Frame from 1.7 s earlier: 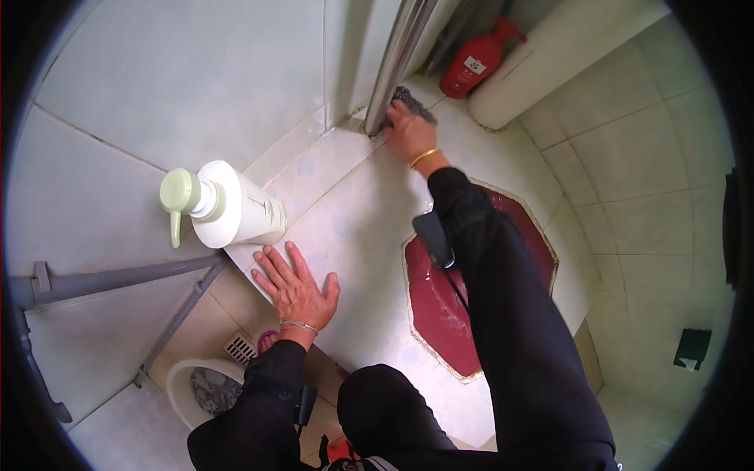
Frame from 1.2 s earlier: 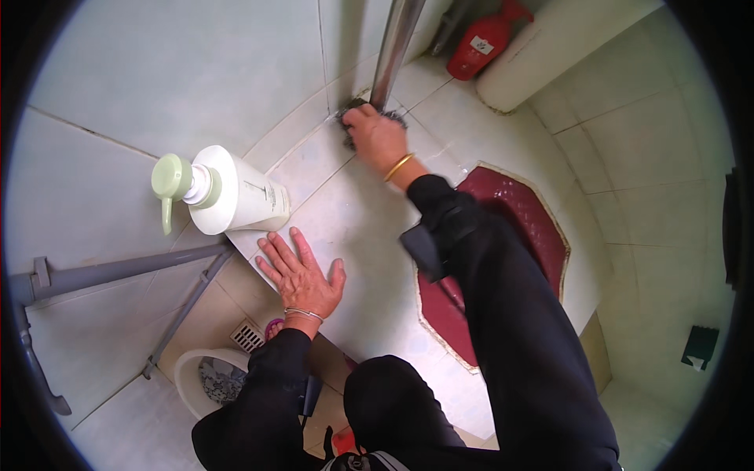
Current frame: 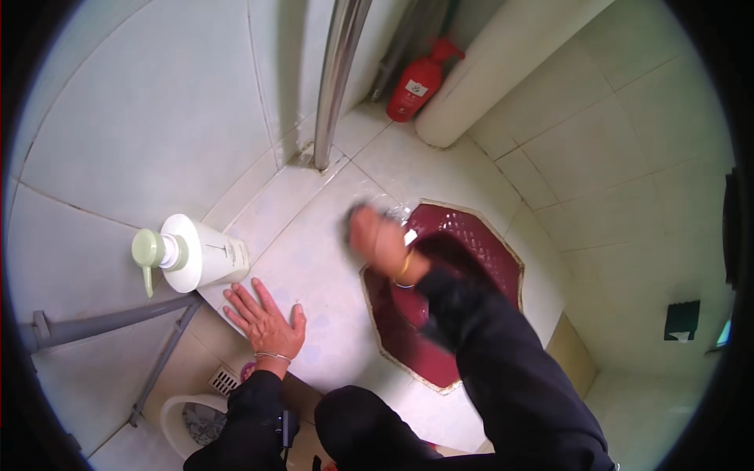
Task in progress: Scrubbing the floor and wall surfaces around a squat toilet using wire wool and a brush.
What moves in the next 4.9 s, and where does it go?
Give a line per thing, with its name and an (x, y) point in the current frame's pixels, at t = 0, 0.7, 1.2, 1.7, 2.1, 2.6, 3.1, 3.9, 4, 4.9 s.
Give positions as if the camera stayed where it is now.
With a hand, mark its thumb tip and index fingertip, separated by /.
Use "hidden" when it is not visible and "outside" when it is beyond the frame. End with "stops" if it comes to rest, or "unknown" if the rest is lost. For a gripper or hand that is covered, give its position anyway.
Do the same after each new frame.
gray wire wool scrubber: (360, 217) (372, 248) (364, 237) (368, 231) (342, 206) (333, 264) (349, 265) (413, 130) (410, 130) (374, 116)
right hand: (357, 228)/(360, 217) (358, 260)/(365, 255) (351, 252)/(357, 246) (355, 244)/(361, 241) (317, 217)/(322, 213) (318, 279)/(320, 276) (342, 275)/(347, 272) (404, 130)/(412, 126) (405, 129)/(412, 123) (364, 120)/(371, 117)

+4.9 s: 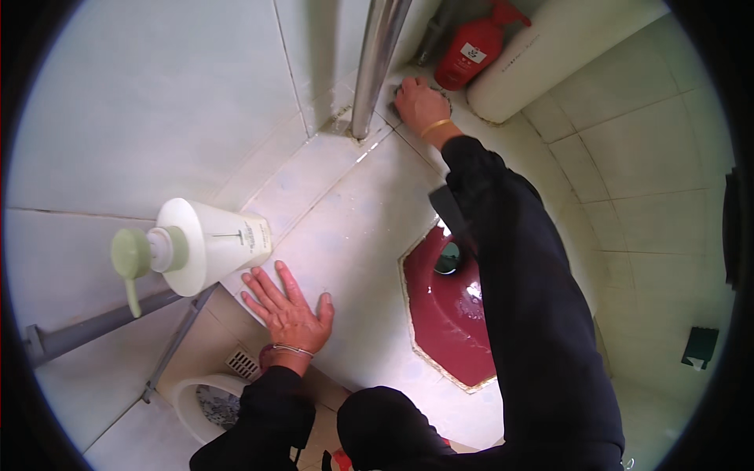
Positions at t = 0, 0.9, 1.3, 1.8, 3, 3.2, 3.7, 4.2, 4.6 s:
gray wire wool scrubber: (410, 95) (389, 221) (402, 182) (473, 381) (488, 398) (492, 398) (482, 404) (482, 404) (476, 395)
red plastic stool: (342, 460) (342, 460) (342, 460) (342, 460) (342, 460) (342, 460) (342, 460) outside outside
left hand: (321, 299)/(276, 266) (320, 298)/(274, 266) (314, 292)/(274, 264) (272, 318)/(253, 275) (293, 340)/(293, 315) (306, 331)/(306, 291) (287, 350)/(295, 293) (326, 369)/(337, 333) (462, 407)/(472, 407)
right hand: (400, 99)/(407, 97) (384, 217)/(387, 211) (379, 185)/(384, 181) (450, 389)/(456, 382) (468, 408)/(475, 395) (473, 408)/(475, 398) (449, 439)/(465, 417) outside outside

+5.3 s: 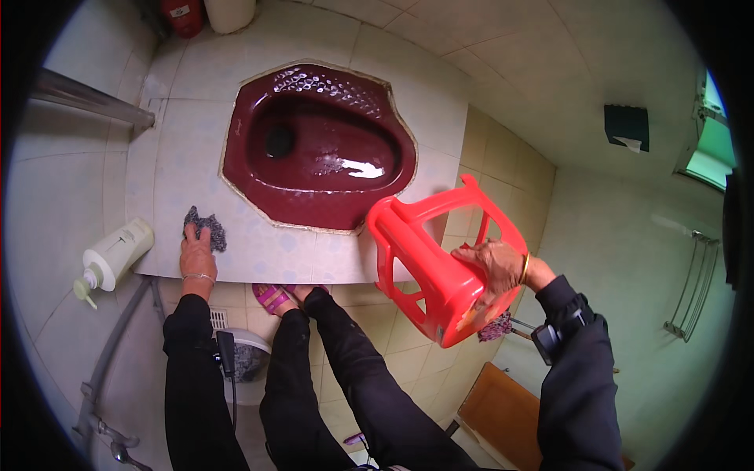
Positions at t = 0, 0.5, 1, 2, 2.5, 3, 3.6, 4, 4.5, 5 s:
gray wire wool scrubber: (205, 230) (206, 228) (211, 227) (203, 234) (210, 227) (208, 234) (210, 233) (212, 251) (210, 249) (221, 232)
red plastic stool: (445, 261) (438, 259) (443, 339) (432, 332) (470, 311) (438, 161) (409, 146) (415, 158) (382, 168) (376, 186)
left hand: (208, 257)/(205, 234) (210, 261)/(207, 234) (214, 262)/(211, 230) (204, 270)/(202, 240) (215, 271)/(209, 233) (218, 275)/(211, 243) (223, 266)/(213, 240) (228, 276)/(214, 258) (231, 260)/(195, 236) (219, 228)/(198, 229)
right hand: (480, 312)/(456, 253) (469, 307)/(442, 254) (455, 381)/(439, 342) (433, 374)/(426, 335) (494, 364)/(475, 312) (498, 176)/(460, 128) (465, 140)/(435, 74) (465, 183)/(418, 114) (455, 149)/(433, 120) (477, 127)/(458, 110)

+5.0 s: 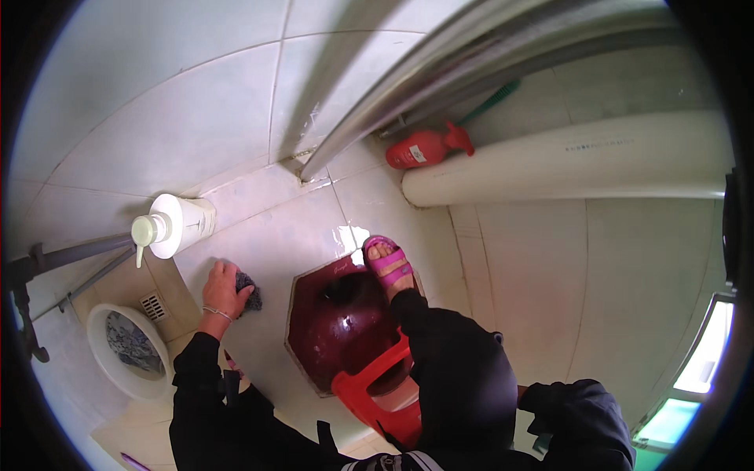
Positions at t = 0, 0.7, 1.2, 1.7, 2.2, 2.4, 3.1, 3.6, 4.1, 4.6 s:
gray wire wool scrubber: (245, 292) (265, 294) (273, 342) (285, 330) (277, 324) (277, 326) (280, 324) (280, 328) (273, 334) (272, 331)
red pump bottle: (422, 150) (418, 149) (354, 213) (321, 189) (280, 162) stops
green toilet brush: (483, 107) (483, 107) (483, 107) (483, 107) (467, 116) (464, 119) (369, 258) (406, 218) (364, 220) (390, 162)
left hand: (248, 290)/(235, 270) (263, 287)/(246, 284) (267, 337)/(251, 338) (280, 329)/(265, 327) (273, 322)/(257, 321) (273, 323)/(257, 323) (271, 318)/(257, 318) (269, 321)/(259, 320) (262, 326)/(254, 327) (259, 322)/(250, 323)
right hand: (461, 399)/(459, 379) (445, 159)/(455, 127) (381, 224)/(375, 213) (287, 196)/(266, 175) (428, 114)/(460, 116) (455, 100)/(477, 113) (360, 288)/(363, 278) (383, 255)/(396, 252) (340, 244)/(345, 242) (364, 167)/(364, 166)

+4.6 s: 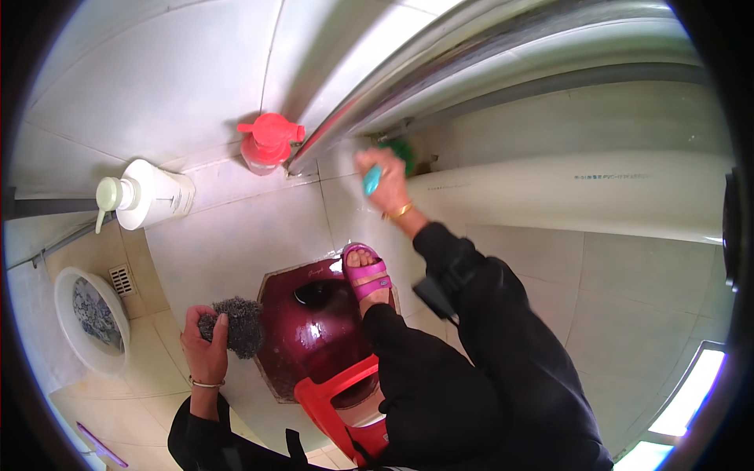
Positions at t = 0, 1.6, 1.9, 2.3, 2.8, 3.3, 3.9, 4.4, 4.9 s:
gray wire wool scrubber: (233, 327) (159, 314) (187, 298) (179, 306) hidden hidden (446, 227) (533, 144) (513, 120)
green toilet brush: (384, 167) (408, 200) (405, 203) (420, 210) (421, 214) (422, 214) (433, 266) (435, 267) (421, 218)
white plastic basin: (92, 319) (98, 319) (125, 313) (123, 298) stops
blue and white patterned cloth: (97, 313) (97, 313) (97, 313) (97, 313) (140, 287) (149, 310) (531, 162) (572, 146) (532, 141)
left hand: (220, 315)/(212, 314) (142, 300)/(141, 309) (168, 283)/(165, 293) (159, 288)/(167, 294) (166, 293)/(133, 290) (147, 310)/(145, 300) (495, 155)/(492, 124) (566, 130)/(570, 115) (531, 137)/(532, 110)
right hand: (356, 169)/(356, 167) (392, 207)/(403, 215) (388, 210)/(398, 217) (408, 217)/(417, 227) (409, 226)/(422, 233) (409, 219)/(411, 227) (430, 274)/(428, 269) (438, 282)/(434, 275) (411, 208)/(419, 212)

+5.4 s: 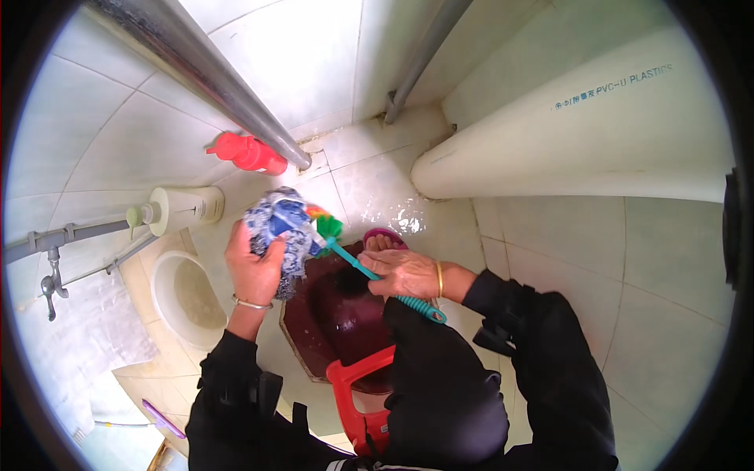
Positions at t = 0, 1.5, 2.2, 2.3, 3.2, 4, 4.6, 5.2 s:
gray wire wool scrubber: (289, 280) (366, 148) (356, 130) (407, 86) (371, 166) (400, 118) (350, 193) (367, 130)
green toilet brush: (360, 267) (325, 222) stops
blue and white patterned cloth: (283, 228) (273, 215) stops
left hand: (281, 238)/(268, 220) (290, 306)/(243, 266) (295, 316)/(243, 271) stops
right hand: (388, 291)/(381, 283) (366, 175)/(365, 149) (353, 131)/(362, 120) (390, 93)/(421, 76) (371, 166)/(379, 165) (388, 127)/(409, 124) (355, 200)/(356, 198) (374, 142)/(376, 123)

